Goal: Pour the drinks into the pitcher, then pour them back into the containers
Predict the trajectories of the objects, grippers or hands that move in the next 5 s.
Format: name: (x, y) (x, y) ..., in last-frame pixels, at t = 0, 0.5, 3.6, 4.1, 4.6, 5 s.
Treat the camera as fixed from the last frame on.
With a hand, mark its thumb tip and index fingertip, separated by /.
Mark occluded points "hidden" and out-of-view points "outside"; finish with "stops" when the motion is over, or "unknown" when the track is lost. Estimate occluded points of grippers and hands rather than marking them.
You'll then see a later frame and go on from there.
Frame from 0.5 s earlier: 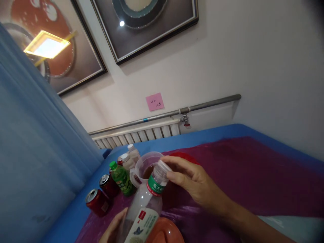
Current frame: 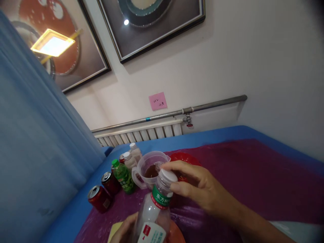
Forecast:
white bottle cap: (168, 177) (173, 207) (102, 175) stops
right hand: (171, 184)/(161, 169) (168, 223)/(159, 196) unknown

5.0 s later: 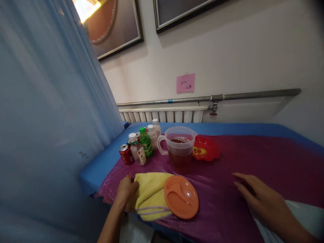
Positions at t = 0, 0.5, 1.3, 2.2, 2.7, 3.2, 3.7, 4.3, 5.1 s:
orange pitcher lid: (181, 196) (181, 196) (177, 197) (276, 181) (295, 191) (264, 190) (264, 192) (261, 191) (258, 194)
left hand: (134, 183)/(135, 181) (135, 179)/(136, 176) (161, 205)/(163, 203) (169, 202)/(168, 198) (157, 191)/(156, 193) (158, 195)/(158, 189) (166, 202)/(166, 203) (175, 211)/(177, 206) (136, 211)/(132, 203)
right hand: (235, 181)/(231, 176) (237, 184)/(231, 179) (178, 219)/(176, 188) (292, 189)/(278, 179) (318, 204)/(294, 190) (253, 197)/(261, 188) (252, 198)/(259, 188) (252, 197)/(257, 189) (196, 220)/(185, 207)

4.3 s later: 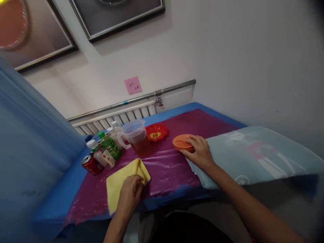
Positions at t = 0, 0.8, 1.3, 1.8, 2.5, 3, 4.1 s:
yellow cloth: (127, 181) (127, 183) (123, 184) (121, 182) (105, 177) (49, 202) (133, 186)
left hand: (141, 182)/(143, 179) (112, 204)/(109, 203) (106, 202)/(104, 201) (108, 188)/(112, 182) (85, 166)/(87, 164) (35, 165)/(36, 163) (122, 210)/(121, 208)
right hand: (182, 148)/(184, 142) (156, 179)/(148, 176) (139, 171)/(135, 172) (126, 158)/(126, 161) (115, 143)/(117, 143) (90, 128)/(97, 131) (148, 172)/(145, 171)

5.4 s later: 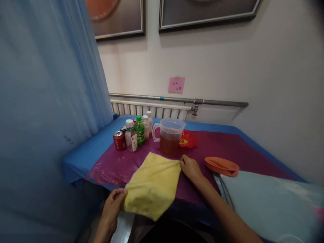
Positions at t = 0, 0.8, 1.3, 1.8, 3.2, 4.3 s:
yellow cloth: (153, 184) (154, 185) (153, 188) (155, 178) (149, 191) (146, 189)
left hand: (129, 188)/(126, 192) (132, 198)/(133, 195) (129, 198)/(131, 194) unknown
right hand: (184, 160)/(181, 161) (155, 159)/(158, 155) (164, 149)/(163, 151) (170, 149)/(170, 151) (159, 174)/(160, 176) (165, 216)/(162, 216)

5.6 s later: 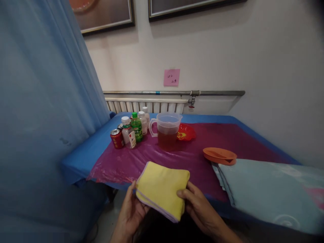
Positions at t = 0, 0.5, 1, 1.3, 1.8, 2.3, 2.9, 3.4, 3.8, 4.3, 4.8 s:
yellow cloth: (162, 189) (154, 155) (150, 164) (147, 166) (153, 167) stops
right hand: (176, 192)/(170, 178) (170, 159)/(167, 152) (164, 171)/(164, 155) (165, 173)/(160, 163) (156, 173)/(160, 160) (158, 178)/(162, 164) (161, 176)/(162, 166) (162, 177)/(163, 166) stops

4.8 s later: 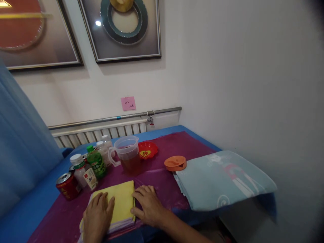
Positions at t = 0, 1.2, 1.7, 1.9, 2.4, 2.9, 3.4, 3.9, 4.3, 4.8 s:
orange pitcher lid: (175, 163) (175, 163) (176, 163) (172, 161) (147, 174) (138, 195) (126, 182) (120, 136) (124, 141) (125, 141)
left hand: (109, 198)/(106, 193) (109, 197)/(106, 195) (109, 200)/(107, 195) (109, 198)/(107, 195) (114, 191)/(106, 179) (140, 230)/(140, 173) (122, 190)/(127, 162) (129, 133)/(118, 126) (132, 139)/(123, 131) (132, 141)/(125, 133)
right hand: (130, 211)/(132, 198) (149, 191)/(149, 181) (178, 170)/(176, 166) (177, 169)/(174, 166) (161, 188)/(153, 183) (148, 211)/(138, 205) (159, 177)/(154, 167) (154, 145)/(150, 145) (158, 149)/(154, 149) (159, 149)/(155, 151)

